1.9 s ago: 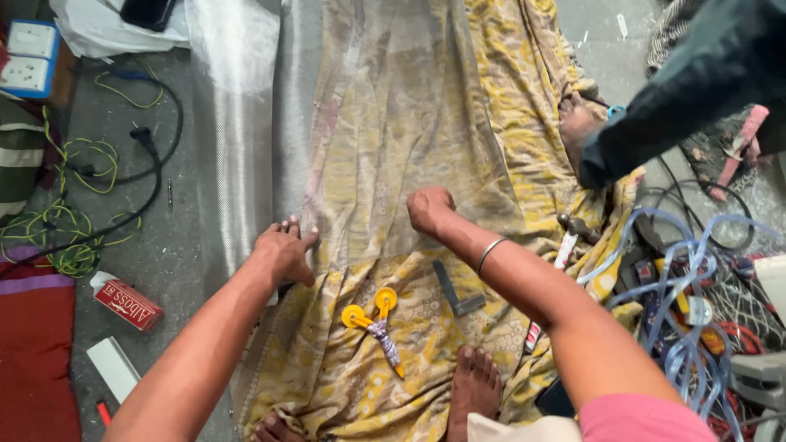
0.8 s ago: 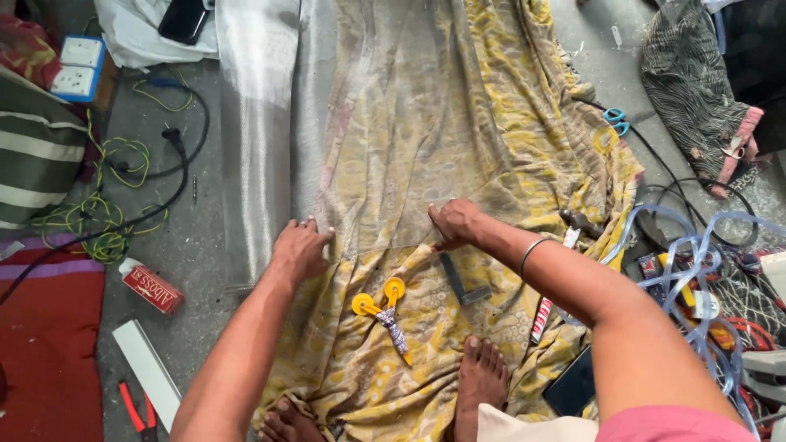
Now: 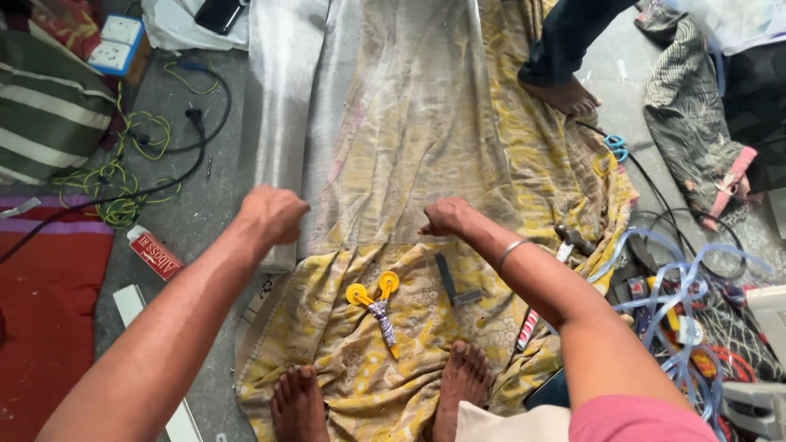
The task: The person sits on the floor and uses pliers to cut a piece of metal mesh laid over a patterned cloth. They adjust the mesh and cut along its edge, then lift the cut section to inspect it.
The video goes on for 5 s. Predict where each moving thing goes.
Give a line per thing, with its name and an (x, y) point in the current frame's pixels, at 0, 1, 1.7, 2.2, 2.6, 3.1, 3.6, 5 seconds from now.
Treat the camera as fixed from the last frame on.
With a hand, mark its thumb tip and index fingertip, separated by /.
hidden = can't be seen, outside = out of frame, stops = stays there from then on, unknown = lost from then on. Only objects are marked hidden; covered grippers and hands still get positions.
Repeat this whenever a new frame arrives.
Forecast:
roll of metal mesh with unrolled sheet: (381, 125) (377, 140) (367, 138) (359, 135) (361, 123) (354, 124) (351, 125) (376, 148)
left hand: (283, 219)/(292, 221) (358, 225)/(359, 196) (363, 207)/(350, 174) (361, 207)/(346, 173) (360, 203)/(347, 171) (358, 205)/(343, 172) (353, 211)/(339, 177) (343, 232)/(336, 195)
right hand: (420, 234)/(434, 221) (386, 221)/(389, 192) (378, 220)/(381, 189) (376, 219)/(378, 188) (374, 214)/(376, 184) (372, 220)/(374, 190) (369, 222)/(373, 193) (468, 233)/(491, 203)

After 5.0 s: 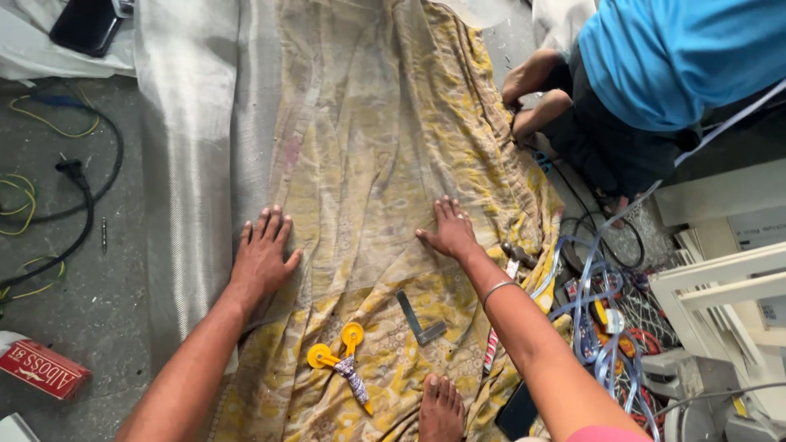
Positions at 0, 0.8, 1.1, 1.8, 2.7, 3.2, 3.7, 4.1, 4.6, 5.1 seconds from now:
roll of metal mesh with unrolled sheet: (322, 160) (331, 157) (334, 147) (319, 182) (315, 182) (317, 170) (315, 161) (314, 154) stops
left hand: (300, 251)/(287, 214) (286, 269)/(305, 235) (280, 272)/(303, 241) (272, 278)/(295, 247) (275, 279)/(293, 249) (268, 279)/(291, 248) (265, 278)/(291, 247) (266, 276)/(291, 245) (267, 277)/(293, 246) (282, 282)/(292, 252)
right hand: (420, 233)/(437, 202) (427, 246)/(439, 199) (429, 237)/(437, 195) (442, 234)/(438, 191) (440, 238)/(439, 196) (438, 236)/(437, 195) (438, 234)/(437, 192) (438, 232)/(437, 190) stops

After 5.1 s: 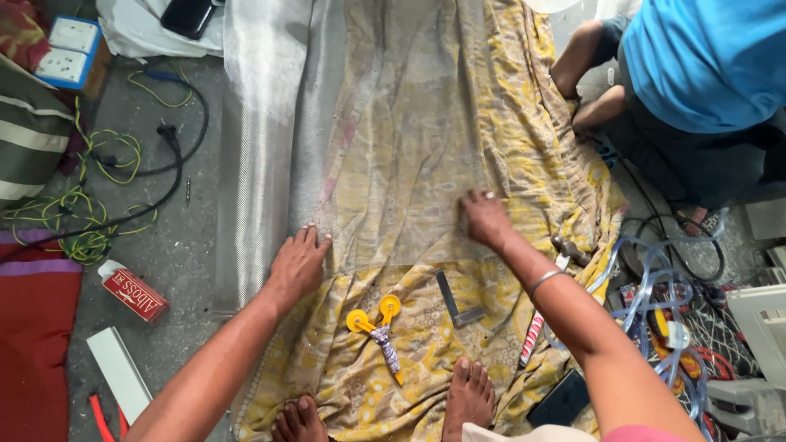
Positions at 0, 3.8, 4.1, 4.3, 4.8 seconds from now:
roll of metal mesh with unrolled sheet: (359, 145) (352, 244) stops
left hand: (312, 267)/(324, 240) (141, 322)/(132, 325) outside outside outside
right hand: (474, 230)/(460, 202) (410, 354)/(404, 352) (413, 348)/(405, 346) (419, 347)/(409, 344) (417, 345)/(410, 341)

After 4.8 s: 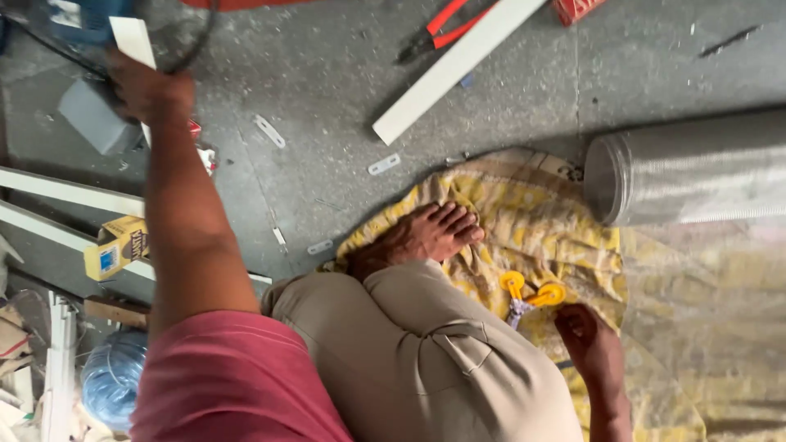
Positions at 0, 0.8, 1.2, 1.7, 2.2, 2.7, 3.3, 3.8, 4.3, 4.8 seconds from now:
roll of metal mesh with unrolled sheet: (700, 270) (700, 270) (700, 270) (700, 270) (700, 270) (700, 270) (700, 270) (700, 270) (665, 247) (674, 253)
white angled frame piece: (145, 98) (261, 62) (281, 94) (276, 91) (514, 116) stops
red-handled cutting pliers: (442, 29) (442, 29) (442, 29) (442, 29) (453, 27) outside (747, 395) (717, 330) (691, 306) (687, 302)
left hand: (173, 66)/(111, 44) (258, 48)/outside (276, 37)/(256, 8) (274, 63)/(242, 14) (407, 58)/(408, 25) (507, 67)/(516, 50) (653, 337)/(656, 342) (710, 268)/(703, 260) (667, 280)/(646, 278) (668, 283)/(655, 283)
right hand: (558, 321)/(561, 312) (553, 312)/(556, 304) (560, 298)/(565, 292) (557, 305)/(564, 297) (557, 298)/(561, 290) (636, 284)/(651, 269) (599, 352)/(599, 321) (607, 328)/(606, 309) (624, 314)/(600, 301) (634, 312)/(611, 297)

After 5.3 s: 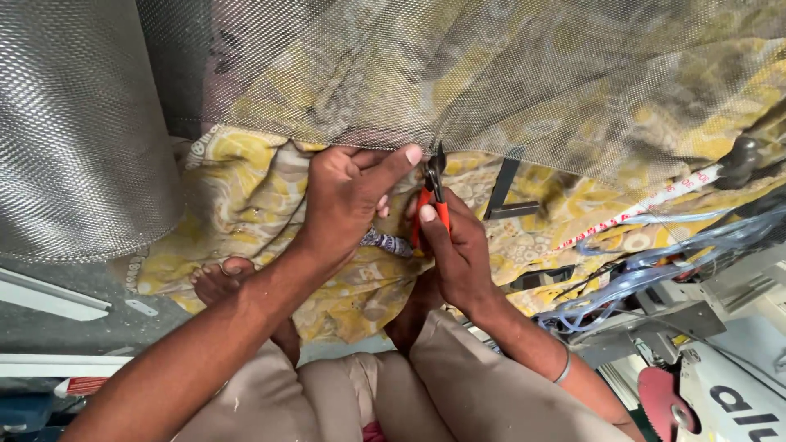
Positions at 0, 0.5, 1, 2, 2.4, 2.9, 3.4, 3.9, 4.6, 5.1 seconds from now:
roll of metal mesh with unrolled sheet: (362, 76) (354, 79) (355, 70) (355, 93) (357, 96) (360, 101) (368, 103) (388, 90) (359, 122) (333, 158)
red-handled cutting pliers: (435, 196) (434, 193) (431, 207) (438, 197) (426, 209) (426, 220) (418, 211) (422, 243) (408, 268) (415, 276)
left hand: (413, 155)/(412, 172) (416, 157)/(415, 169) (412, 162)/(407, 170) (400, 165)/(410, 165) (399, 165)/(413, 173) (399, 172)/(410, 181) (404, 164)/(415, 177) (429, 191)/(417, 183) (409, 224)/(370, 170) (400, 257)/(397, 231)
right hand: (427, 211)/(415, 230) (420, 214)/(396, 210) (424, 225)/(394, 207) (422, 203)/(414, 224) (419, 208)/(388, 208) (414, 234)/(382, 220) (425, 208)/(383, 191) (418, 252)/(377, 225) (409, 295)/(385, 248) (399, 320)/(389, 283)

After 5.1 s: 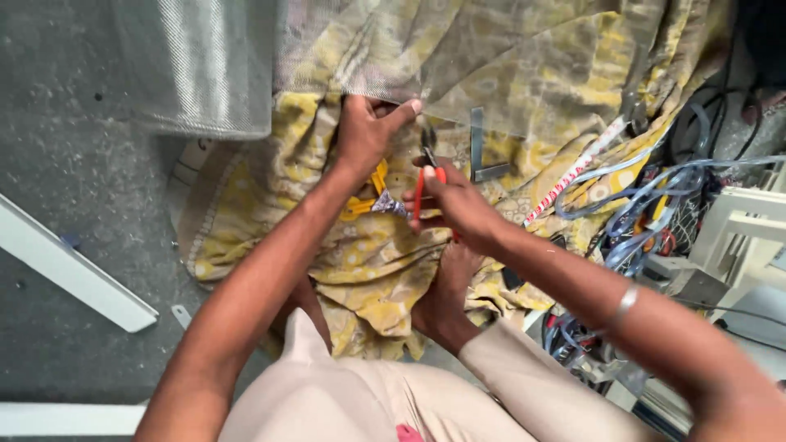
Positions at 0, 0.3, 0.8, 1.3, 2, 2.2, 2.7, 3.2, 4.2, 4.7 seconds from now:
roll of metal mesh with unrolled sheet: (362, 54) (361, 64) (353, 65) (338, 82) (243, 105) (244, 105) (244, 100) (327, 77) (239, 104) (235, 108)
red-handled cutting pliers: (431, 176) (414, 154) (413, 145) (410, 133) (410, 135) (410, 135) (404, 132) (408, 131) (400, 141) (398, 145)
left hand: (414, 107)/(409, 99) (409, 105)/(407, 110) (406, 95)/(405, 111) (400, 94)/(404, 109) (400, 92)/(401, 101) (399, 89)/(401, 97) (406, 90)/(402, 95) (400, 81)/(401, 90) (395, 89)/(396, 93) (390, 89)/(390, 82)
right hand: (425, 172)/(412, 169) (413, 147)/(399, 145) (411, 137)/(396, 137) (407, 129)/(395, 133) (401, 121)/(391, 139) (398, 122)/(391, 140) (392, 133)/(389, 146) (404, 129)/(399, 127) (394, 127)/(380, 134) (392, 134)/(380, 147)

